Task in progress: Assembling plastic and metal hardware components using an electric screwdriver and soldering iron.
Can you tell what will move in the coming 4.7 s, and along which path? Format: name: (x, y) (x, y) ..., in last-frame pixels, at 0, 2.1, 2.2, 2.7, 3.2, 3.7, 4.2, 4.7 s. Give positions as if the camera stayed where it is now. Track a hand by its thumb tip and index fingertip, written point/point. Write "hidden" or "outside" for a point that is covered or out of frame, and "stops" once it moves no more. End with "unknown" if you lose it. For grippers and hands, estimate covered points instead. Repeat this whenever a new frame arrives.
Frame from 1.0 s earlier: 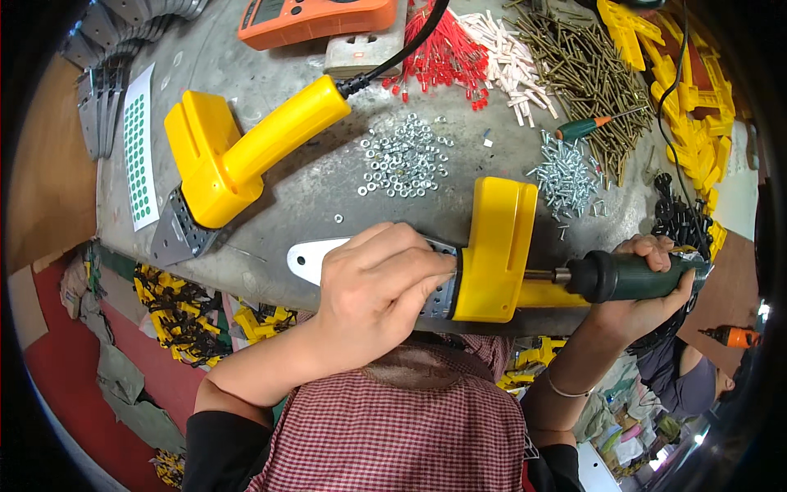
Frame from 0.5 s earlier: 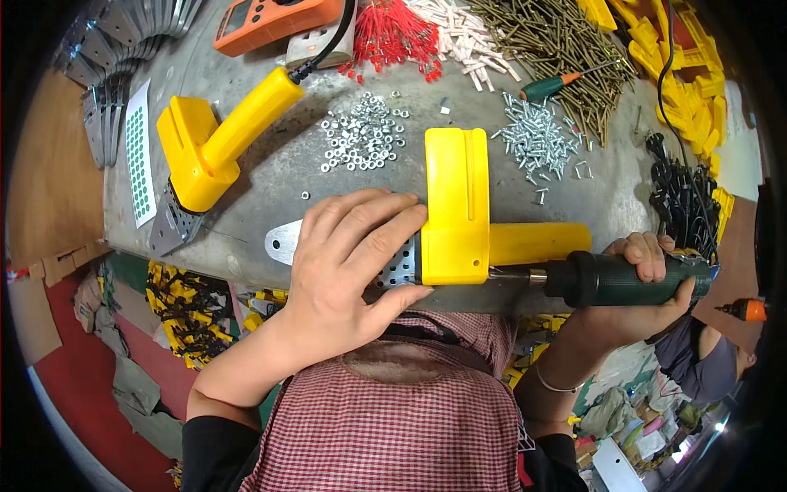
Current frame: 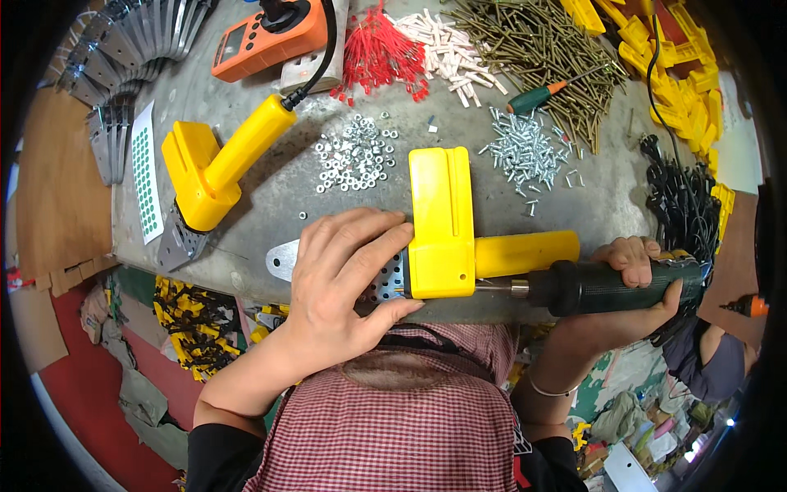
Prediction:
open yellow housing with metal heating plate: (418, 262) (428, 266) (429, 261) (466, 295) (402, 248) stops
dark green electric screwdriver: (596, 288) (583, 294) (587, 291) (684, 253) stops
white sheet of green dot stickers: (146, 175) (146, 175) (146, 175) (146, 175) (148, 174) (187, 152) (191, 103) (214, 103)
left hand: (417, 301)/(405, 229) (399, 303)/(403, 293) (400, 300)/(405, 290) (394, 325)/(395, 261) (149, 211)/(134, 211) (158, 134)/(131, 123) (154, 137)/(150, 131) (160, 134)/(157, 131)
right hand: (680, 284)/(660, 253) (683, 295)/(665, 266) (683, 295)/(665, 267) (693, 284)/(710, 245) (567, 172)/(579, 117) (289, 171)/(272, 143) (147, 116)/(135, 108) (159, 125)/(152, 116)

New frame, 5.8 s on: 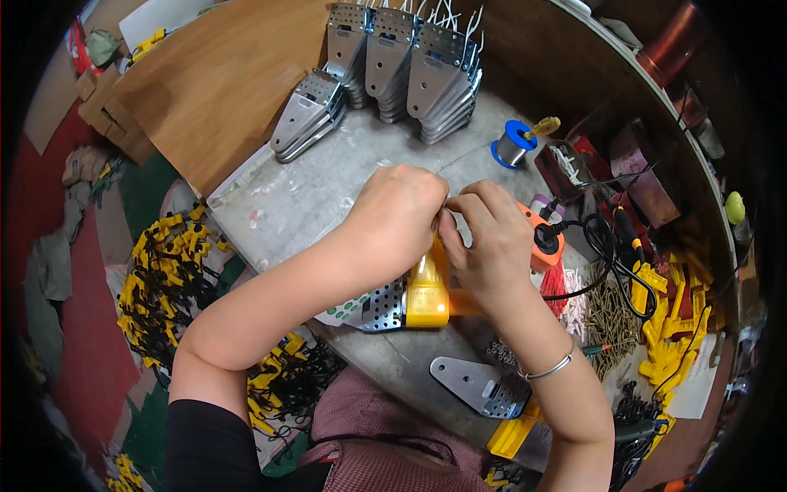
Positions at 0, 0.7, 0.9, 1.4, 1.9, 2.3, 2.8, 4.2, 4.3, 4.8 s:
assembled yellow pipe welder with cord: (424, 301) (424, 301) (424, 301) (339, 232) (217, 373) (271, 390) hidden hidden hidden hidden
white sheet of green dot stickers: (348, 307) (335, 186) (349, 189) stops
black power cord with plug: hidden hidden hidden hidden hidden hidden hidden hidden (653, 431) (597, 427)
left hand: (430, 212)/(429, 203) (351, 165)/(379, 134) (376, 196)/(405, 168) (449, 307)/(462, 267) (200, 336)/(200, 329) (298, 376)/(301, 356) (399, 477)/(416, 458) (471, 390)/(491, 360) (491, 416)/(514, 394) (475, 425)/(487, 414)
right hand: (446, 213)/(456, 210) (459, 255)/(462, 255) (474, 274)/(467, 262) (629, 232)/(625, 201) outside/(233, 473) outside (624, 479)/(627, 465) (672, 469)/(665, 459) (646, 446)/(640, 436) (660, 393)/(669, 379)

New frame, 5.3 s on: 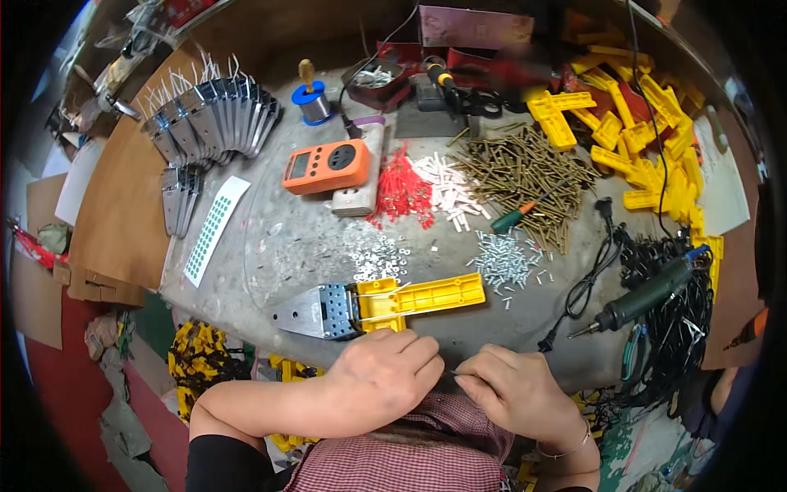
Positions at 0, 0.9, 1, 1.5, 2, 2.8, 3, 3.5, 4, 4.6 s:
small white insulating sleeve: hidden (475, 227) (456, 237) (455, 265) (452, 297) (457, 313) (458, 316) (467, 312) (476, 307) hidden
left hand: (421, 385)/(422, 377) (460, 228)/(463, 220) (443, 244)/(450, 234) (442, 315)/(467, 291) (445, 302)/(444, 292) (446, 331)/(461, 321) (446, 320)/(455, 309) (473, 324)/(478, 305) (472, 314)/(467, 303) (467, 239)/(469, 229)
right hand: (463, 388)/(466, 381) (509, 303)/(506, 301) (499, 293)/(496, 289) (467, 313)/(478, 317) (470, 316)/(471, 308) (453, 334)/(463, 335) (460, 331)/(458, 331) (475, 327)/(464, 336) (481, 314)/(467, 328) (511, 294)/(503, 298)

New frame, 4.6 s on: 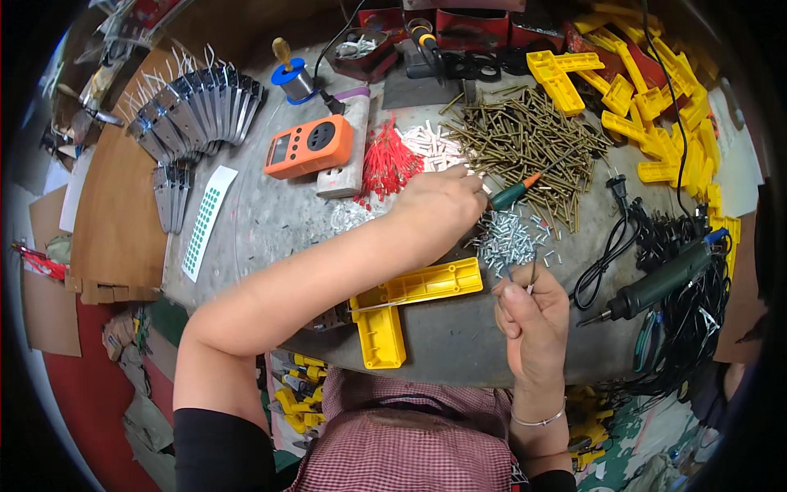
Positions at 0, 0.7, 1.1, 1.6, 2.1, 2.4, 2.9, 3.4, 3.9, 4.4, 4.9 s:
black power cord with plug: (598, 273) (591, 276) (591, 280) (590, 281) (596, 273) (595, 273) (600, 264) (605, 262) (608, 262) (598, 271) (526, 270)
small white insulating sleeve: hidden hidden (423, 290) (427, 299) (473, 333) hidden hidden hidden hidden hidden hidden
red indicator light with leads: hidden hidden hidden hidden hidden hidden hidden hidden (393, 127) (478, 264) (396, 263)
orange plug-in power meter: (309, 146) (309, 146) (309, 146) (309, 146) (309, 146) (309, 146) (309, 146) (289, 139) stops
white power strip: (343, 160) (343, 160) (343, 160) (343, 160) (343, 160) (343, 160) (343, 160) (347, 114) (337, 135) (328, 156) (328, 156)
left hand: (467, 216)/(469, 205) (438, 299)/(455, 286) (435, 302)/(432, 289) (435, 315)/(436, 307) (464, 341)/(472, 331) (434, 337)/(440, 330) (363, 203)/(370, 180) (355, 161)/(356, 155) (386, 117)/(387, 108) (435, 260)/(423, 245) (385, 291)/(381, 282)
right hand: (512, 283)/(505, 287) (465, 312)/(472, 310) (467, 316)/(462, 301) (460, 323)/(463, 305) (483, 345)/(498, 328) (462, 339)/(481, 336) (496, 304)/(495, 322) (497, 318)/(485, 322) (493, 321)/(487, 325) (461, 271)/(459, 258) (436, 284)/(448, 277)

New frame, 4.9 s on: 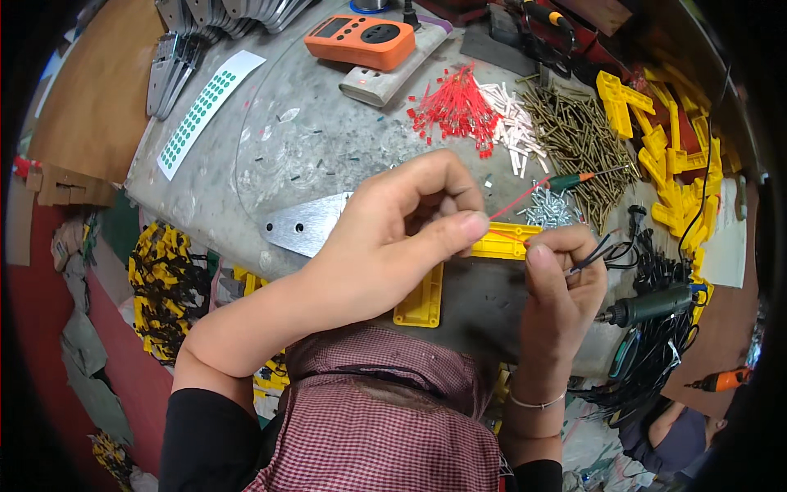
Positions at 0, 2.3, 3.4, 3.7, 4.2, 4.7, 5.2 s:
black power cord with plug: (619, 252) (589, 262) (583, 260) (575, 256) (584, 255) (603, 247) (603, 247)
red indicator light with leads: (507, 207) (443, 244) (444, 270) (444, 277) (438, 257) (430, 236) hidden
left hand: (488, 235)/(472, 224) (430, 256)/(429, 248) (416, 292)/(433, 278) (420, 287)/(434, 267) (414, 290)/(429, 279) (418, 255)/(427, 234) (420, 228)/(428, 218)
right hand: (523, 242)/(532, 238) (458, 264)/(459, 244) (455, 287)/(455, 290) (455, 283)/(462, 269) (451, 290)/(460, 279) (488, 261)/(491, 217) (468, 273)/(476, 260)

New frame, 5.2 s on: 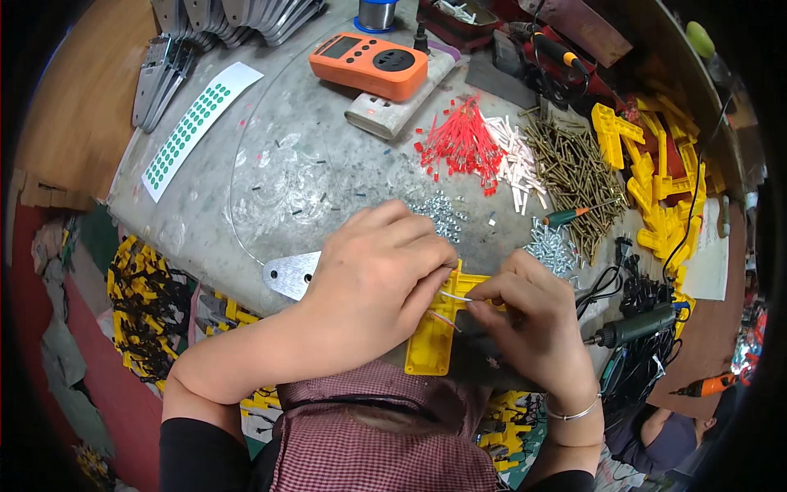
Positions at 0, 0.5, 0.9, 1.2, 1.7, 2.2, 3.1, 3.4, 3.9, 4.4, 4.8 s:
black power cord with plug: (599, 289) (599, 289) (599, 289) (599, 298) (595, 301) (594, 298) (594, 292) (592, 287) (581, 297) stops
strand of solder wire: (234, 166) (234, 166) (234, 166) (234, 166) (234, 166) (234, 166) (234, 166) (234, 166) (234, 166) (222, 163) (219, 204)
left hand: (432, 271)/(442, 263) (446, 279)/(447, 275) (441, 287)/(448, 277) (443, 292)/(446, 283) (445, 299)/(447, 290) (448, 309)/(460, 296) (439, 313)/(449, 306) (443, 308)/(453, 303) (441, 312)/(458, 306) (248, 269)/(243, 253) (241, 325)/(243, 313)
right hand: (476, 311)/(484, 300) (478, 284)/(484, 278) (494, 313)/(501, 303) (487, 338)/(494, 316) (476, 301)/(477, 289) (469, 304)/(472, 301) (465, 317)/(474, 310) (464, 318)/(469, 307) (470, 320)/(478, 313) (523, 290)/(517, 298) (587, 190)/(582, 197)

